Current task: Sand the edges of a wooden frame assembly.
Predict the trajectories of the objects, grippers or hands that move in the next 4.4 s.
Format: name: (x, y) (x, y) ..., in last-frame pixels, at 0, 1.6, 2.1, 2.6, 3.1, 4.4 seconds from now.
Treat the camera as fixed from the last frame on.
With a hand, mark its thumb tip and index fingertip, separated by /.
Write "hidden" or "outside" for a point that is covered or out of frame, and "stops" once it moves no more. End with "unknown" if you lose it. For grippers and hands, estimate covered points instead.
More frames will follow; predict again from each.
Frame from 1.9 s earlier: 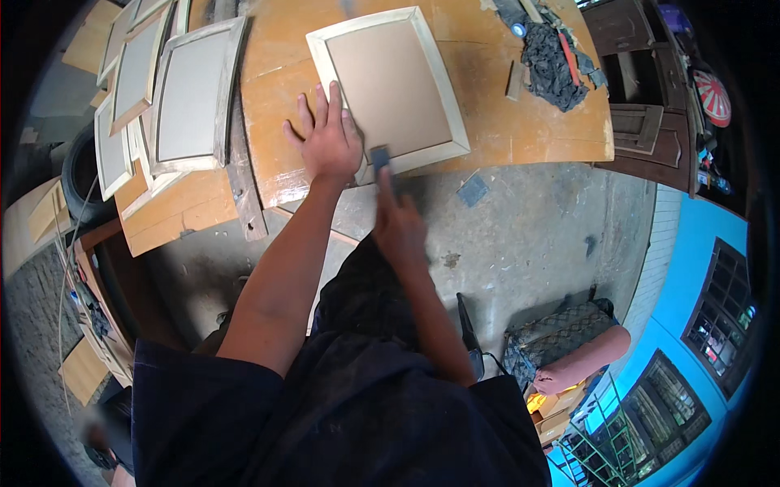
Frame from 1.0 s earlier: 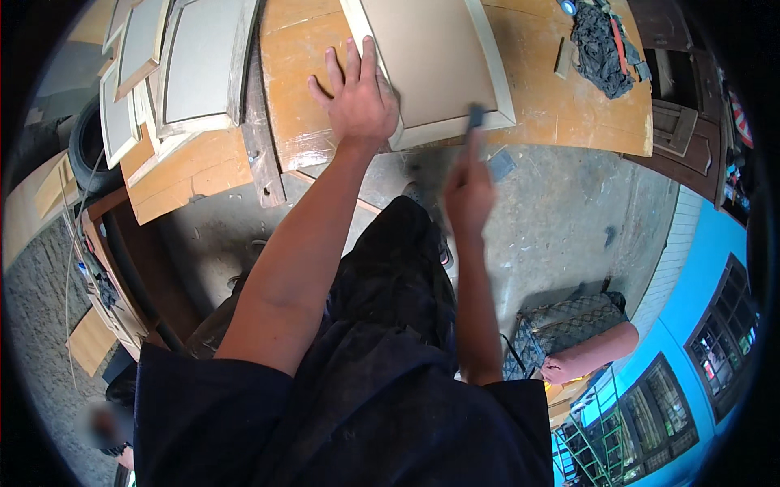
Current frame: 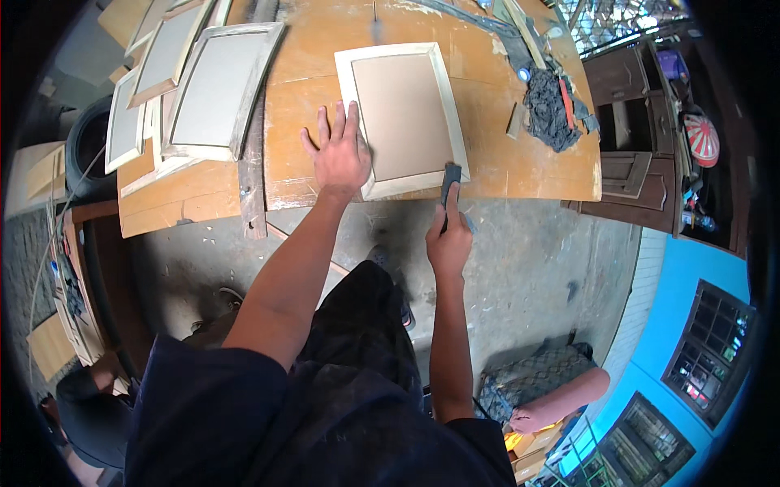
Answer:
dark sandpaper-wrapped sanding stick: (450, 187) (448, 183) (414, 188) (437, 186) (405, 194) (436, 190)
left hand: (357, 138)/(350, 104) (361, 156)/(362, 124) stops
right hand: (438, 207)/(454, 182) (440, 208)/(459, 186) (420, 214)/(435, 185) (399, 229)/(413, 196) (404, 227)/(415, 193) (423, 225)/(435, 194)

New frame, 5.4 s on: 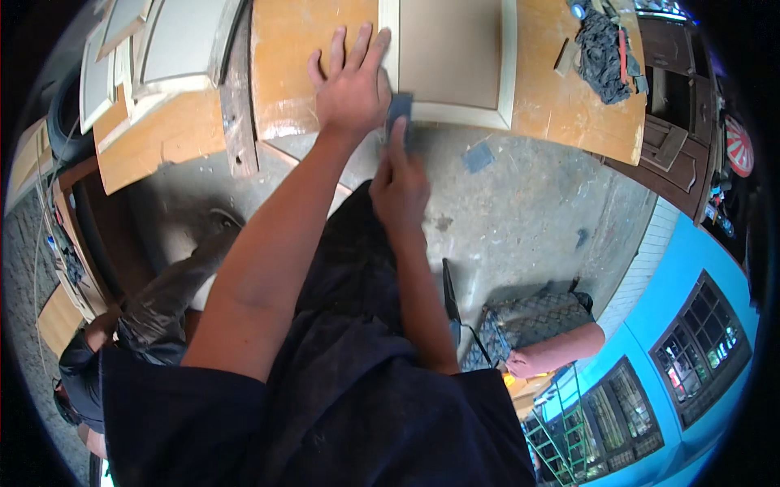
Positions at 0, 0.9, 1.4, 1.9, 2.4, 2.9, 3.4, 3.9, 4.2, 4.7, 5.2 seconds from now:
light wooden frame with brown backing panel: (448, 41) (456, 44) (457, 48) (451, 47) (456, 54) (460, 55) (458, 52) (460, 50) (455, 49) (455, 45) (453, 32)
dark sandpaper-wrapped sanding stick: (399, 118) (500, 118) (420, 110) (469, 115) (443, 112) (436, 120) (415, 126) (412, 121) (434, 116) (406, 115) (470, 114)
right hand: (407, 157)/(423, 116) (442, 145)/(462, 112) (420, 149)/(439, 114) (451, 151)/(467, 118) (437, 151)/(444, 114) (429, 157)/(431, 120) (428, 159)/(425, 121) (414, 158)/(423, 121) (430, 151)/(451, 119) (412, 155)/(428, 119) (442, 149)/(463, 117)

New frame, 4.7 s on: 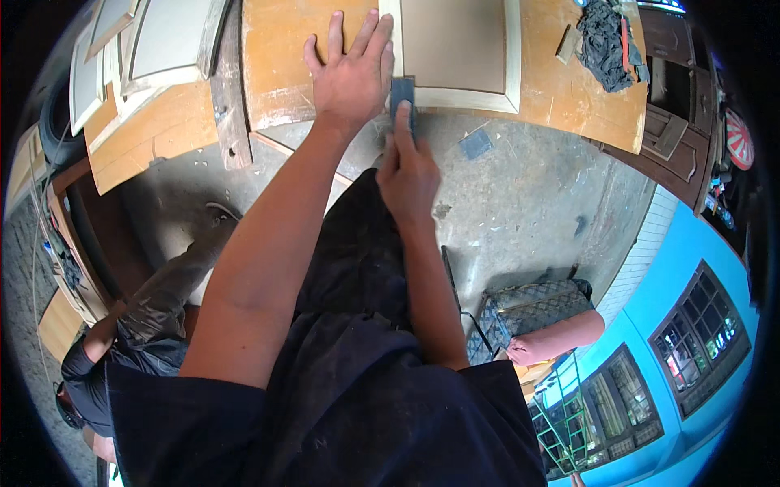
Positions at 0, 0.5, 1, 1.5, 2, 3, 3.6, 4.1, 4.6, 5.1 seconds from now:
light wooden frame with brown backing panel: (453, 32) (451, 18) (448, 20) (445, 22) (443, 20) (439, 15) (440, 17) (438, 17) (440, 12) (451, 13)
dark sandpaper-wrapped sanding stick: (402, 103) (468, 102) (493, 103) (434, 99) (412, 98) (490, 95) (442, 97) (506, 106) (487, 96) (444, 97)
right hand: (409, 144)/(425, 107) (439, 138)/(461, 105) (460, 126)/(483, 105) (422, 131)/(445, 103) (405, 136)/(422, 103) (461, 124)/(490, 97) (414, 135)/(437, 99) (460, 129)/(494, 103) (452, 125)/(478, 96) (439, 131)/(460, 100)

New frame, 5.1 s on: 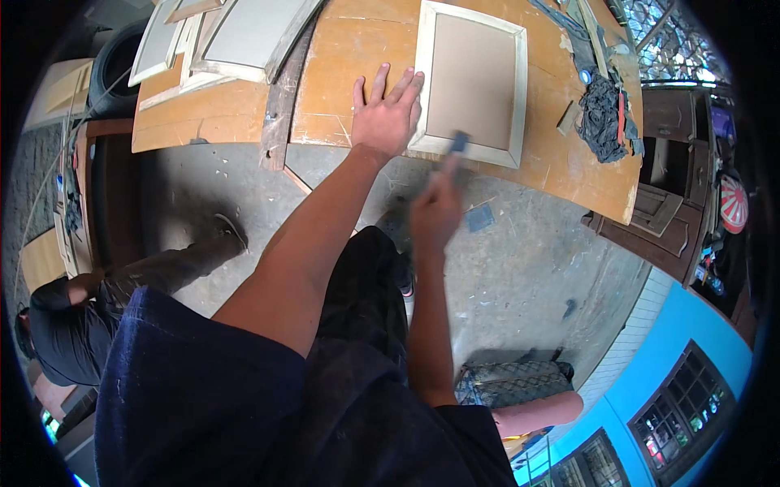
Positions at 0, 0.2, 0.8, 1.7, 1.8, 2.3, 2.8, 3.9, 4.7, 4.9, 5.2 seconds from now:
light wooden frame with brown backing panel: (472, 80) (472, 82) (470, 84) (471, 83) (474, 85) (472, 81) (474, 81) (472, 83) (463, 84) (473, 61) (490, 15)
dark sandpaper-wrapped sanding stick: (455, 152) (464, 151) (428, 161) (449, 154) (517, 162) (523, 163) (464, 154) (491, 195) (527, 115) (545, 93) (576, 69)
left hand: (415, 101)/(419, 75) (416, 100)/(421, 73) (418, 99)/(422, 71) (418, 98)/(420, 72) (419, 99)/(421, 73) (415, 98)/(419, 72) (417, 102)/(420, 74) (415, 100)/(420, 72) (412, 132)/(395, 109) (415, 116)/(405, 88) (414, 71)/(407, 44)
right hand: (446, 182)/(467, 156) (444, 181)/(460, 150) (441, 189)/(447, 155) (455, 186)/(464, 153) (490, 181)/(507, 156) (486, 181)/(505, 159) (456, 182)/(479, 155) (469, 212)/(497, 194) (508, 112)/(519, 128) (517, 90)/(527, 105) (540, 65)/(551, 71)

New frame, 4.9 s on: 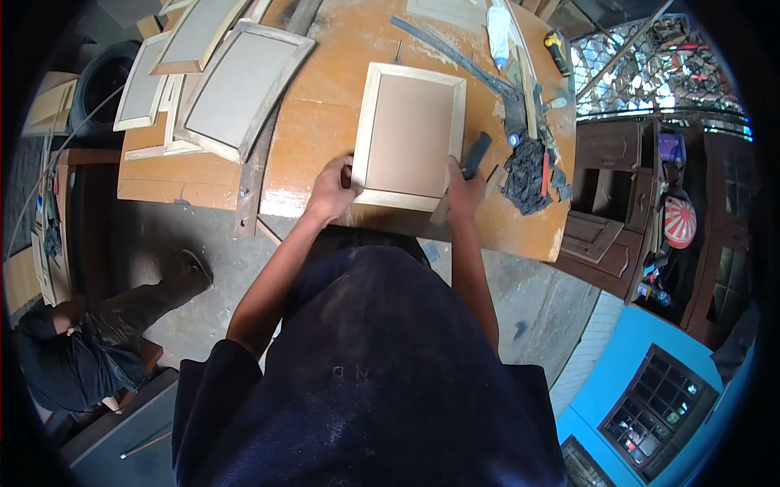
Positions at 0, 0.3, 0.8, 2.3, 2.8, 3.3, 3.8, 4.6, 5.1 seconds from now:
light wooden frame with brown backing panel: (411, 135) (426, 99) (415, 183) (538, 92) (529, 99) (491, 90) (474, 119) (408, 148) (391, 150)
dark sandpaper-wrapped sanding stick: (474, 158) (498, 143) (479, 156) (612, 194) (596, 202) (570, 177) (606, 195) (554, 172) (517, 178)
left hand: (359, 187)/(352, 162) (358, 152)/(354, 128) (346, 154)/(356, 137) (384, 118)/(376, 99) (391, 132)/(379, 107) (448, 201)/(444, 173) (407, 232)/(405, 194) (315, 240)/(315, 199) (303, 197)/(304, 169)
right hand: (448, 159)/(458, 169) (466, 143)/(475, 146) (462, 160)/(460, 151) (578, 171)/(581, 172) (565, 181)/(565, 171) (527, 159)/(530, 162) (571, 170)/(578, 182) (519, 174)/(528, 186) (484, 185)/(492, 194)

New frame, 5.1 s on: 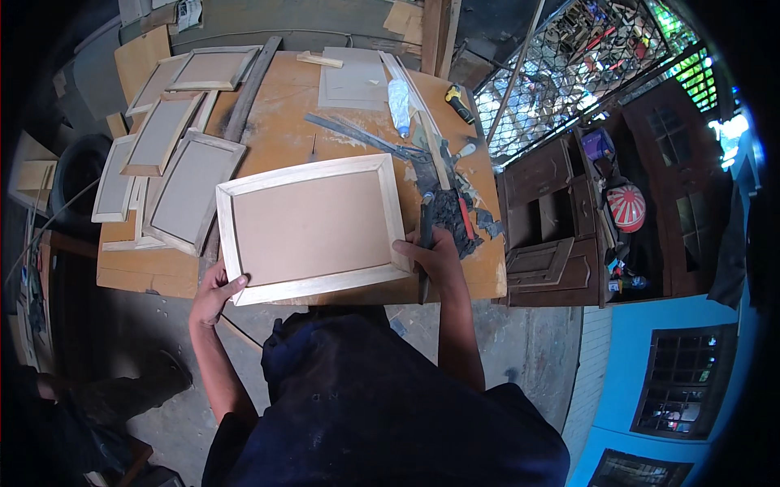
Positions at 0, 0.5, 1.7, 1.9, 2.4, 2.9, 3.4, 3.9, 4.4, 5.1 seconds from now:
light wooden frame with brown backing panel: (312, 229) (319, 235) (319, 228) (324, 235) (327, 252) (331, 232) (351, 226) (358, 234) stops
dark sandpaper-wrapped sanding stick: (427, 225) (425, 205) (391, 242) (392, 251) (385, 283) (408, 315) (394, 294) (381, 292) (386, 289) (389, 288)
left hand: (248, 281)/(248, 257) (250, 264)/(254, 250) (263, 203)/(261, 209) (269, 206)/(266, 204) (305, 264)/(285, 243) (321, 263)/(296, 242) (329, 255)/(311, 232) (330, 266)/(316, 242) (338, 289)/(317, 249) (341, 292)/(315, 247)
right hand: (398, 240)/(409, 247) (395, 217)/(410, 223) (372, 258)/(381, 251) (372, 270)/(382, 264) (367, 299)/(373, 293) (393, 317)/(398, 310) (392, 310)/(396, 290) (375, 313)/(384, 291) (380, 307)/(391, 285) (381, 307)/(393, 285)

